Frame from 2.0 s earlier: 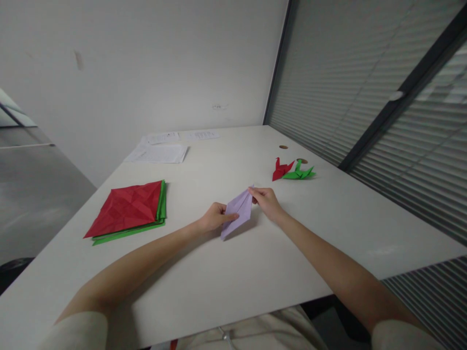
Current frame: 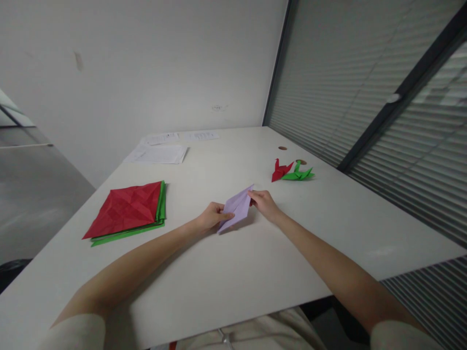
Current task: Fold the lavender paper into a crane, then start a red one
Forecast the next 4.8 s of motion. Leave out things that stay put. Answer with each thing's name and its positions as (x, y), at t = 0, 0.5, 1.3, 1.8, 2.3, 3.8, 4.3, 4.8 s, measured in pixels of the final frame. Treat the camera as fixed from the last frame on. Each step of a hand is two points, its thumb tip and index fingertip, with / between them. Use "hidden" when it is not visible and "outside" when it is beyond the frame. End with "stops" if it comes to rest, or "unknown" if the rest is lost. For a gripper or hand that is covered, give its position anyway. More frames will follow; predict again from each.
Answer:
folded lavender paper: (236, 208) (239, 214) (238, 217) (238, 219) (244, 205) (248, 196) (246, 200) (244, 196)
left hand: (237, 216)/(235, 217) (241, 214)/(239, 221) (234, 205)/(228, 218) (236, 207)/(236, 216) (235, 206)/(235, 215) (232, 203)/(227, 209) (236, 209)/(233, 207) (236, 223)/(241, 210)
right hand: (246, 191)/(248, 204) (237, 201)/(237, 205) (236, 203)/(238, 208) (237, 203)/(237, 206) (247, 191)/(250, 194) (255, 183)/(256, 184) (251, 186)/(250, 187) (245, 189)/(241, 193)

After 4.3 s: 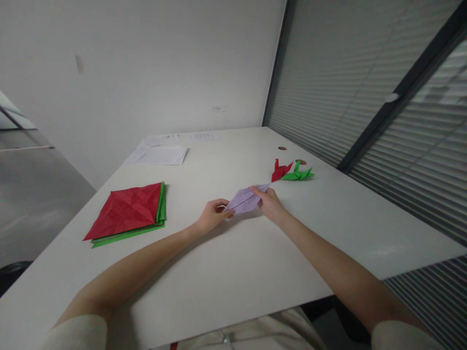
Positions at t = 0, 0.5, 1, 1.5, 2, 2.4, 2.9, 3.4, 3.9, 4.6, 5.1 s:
folded lavender paper: (245, 200) (243, 196) (238, 210) (240, 214) (238, 211) (234, 206) (234, 205) (235, 204) (235, 206) (235, 210) (238, 212)
left hand: (236, 210)/(233, 208) (235, 224)/(241, 211) (236, 220)/(236, 202) (230, 221)/(238, 216) (240, 238)/(237, 219) (238, 230)/(235, 212) (230, 224)/(237, 213) (231, 224)/(237, 215) (233, 222)/(237, 210) (236, 223)/(236, 212) (228, 213)/(235, 208)
right hand: (251, 186)/(250, 188) (244, 190)/(240, 193) (237, 206)/(236, 200) (246, 205)/(237, 208) (248, 209)/(233, 209) (242, 207)/(241, 209) (240, 220)/(237, 214) (239, 216)/(238, 218) (242, 210)/(239, 211) (240, 216)/(235, 214) (245, 210)/(242, 212)

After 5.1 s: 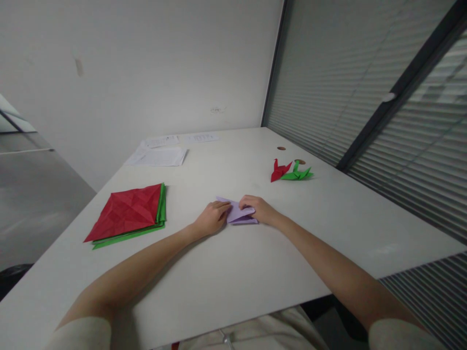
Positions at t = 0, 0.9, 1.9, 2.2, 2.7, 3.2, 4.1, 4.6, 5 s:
folded lavender paper: (238, 212) (240, 218) (234, 219) (237, 219) (234, 215) (235, 217) (237, 222) (236, 206) (237, 208)
left hand: (228, 213)/(235, 208) (229, 211)/(237, 205) (228, 209)/(234, 211) (230, 218)/(239, 212) (227, 208)/(223, 214) unknown
right hand: (245, 210)/(241, 212) (240, 207)/(237, 206) (239, 209)/(234, 205) (240, 216)/(233, 215) (238, 210)/(246, 215) (237, 204)/(245, 210) (241, 200)/(245, 199) (247, 200)/(240, 198) (248, 210)/(242, 212)

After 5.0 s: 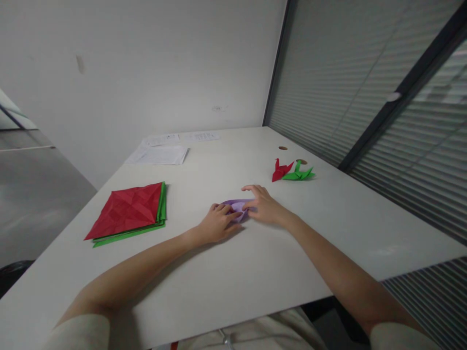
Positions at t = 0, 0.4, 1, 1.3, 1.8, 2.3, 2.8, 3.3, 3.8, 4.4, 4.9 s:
left hand: (241, 227)/(242, 215) (234, 218)/(233, 220) (236, 218)/(234, 210) (234, 217)/(231, 216) (233, 216)/(235, 215) (233, 215)/(233, 214) (231, 212)/(233, 211) (231, 213)/(234, 210) (236, 225)/(239, 214) (241, 235)/(241, 212) (240, 231)/(241, 211)
right hand: (249, 210)/(243, 212) (246, 213)/(245, 212) (242, 212)/(241, 211) (245, 213)/(243, 212) (243, 216)/(243, 216) (242, 216)/(243, 216) (241, 210)/(242, 212) (239, 209)/(241, 211) (244, 206)/(247, 207) (248, 204)/(250, 203) (247, 205)/(250, 206)

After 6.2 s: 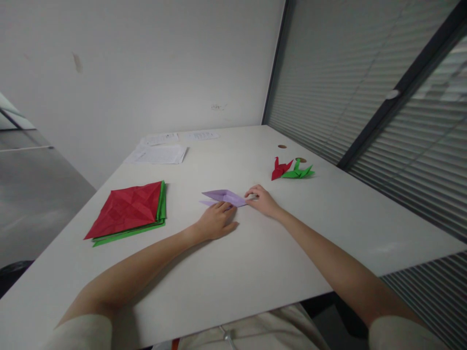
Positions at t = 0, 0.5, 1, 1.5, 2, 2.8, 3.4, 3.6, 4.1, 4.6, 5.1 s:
right hand: (246, 200)/(245, 199) (245, 203)/(244, 202) (241, 203)/(242, 203) (241, 206)/(237, 205) (239, 205)/(239, 206) (237, 204)/(237, 202) (238, 204)/(240, 203) (240, 203)/(239, 202) (239, 202)/(239, 200) (240, 206)/(235, 206) (239, 209)/(240, 211)

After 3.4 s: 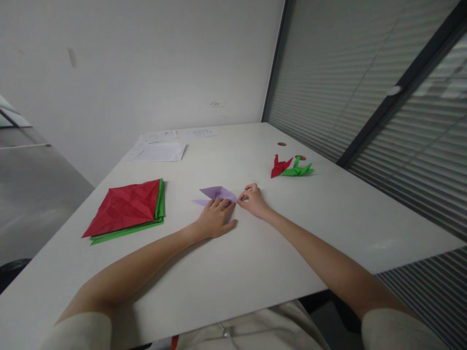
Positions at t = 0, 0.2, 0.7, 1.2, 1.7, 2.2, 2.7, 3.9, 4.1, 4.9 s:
folded lavender paper: (219, 194) (218, 194) (217, 195) (218, 194) (225, 191) (236, 199) (239, 205) (243, 204) stops
left hand: (237, 222)/(237, 205) (236, 222)/(237, 205) (236, 222)/(236, 205) (236, 222)/(235, 204) (236, 223)/(233, 205) (234, 214)/(233, 213) (234, 231)/(238, 223) (231, 235)/(247, 226) stops
right hand: (237, 201)/(239, 201) (239, 201)/(238, 199) (237, 200)/(238, 198) (238, 204)/(234, 204) (238, 207)/(239, 209) (249, 201)/(238, 197) (243, 210)/(245, 209) (244, 223)/(244, 221) stops

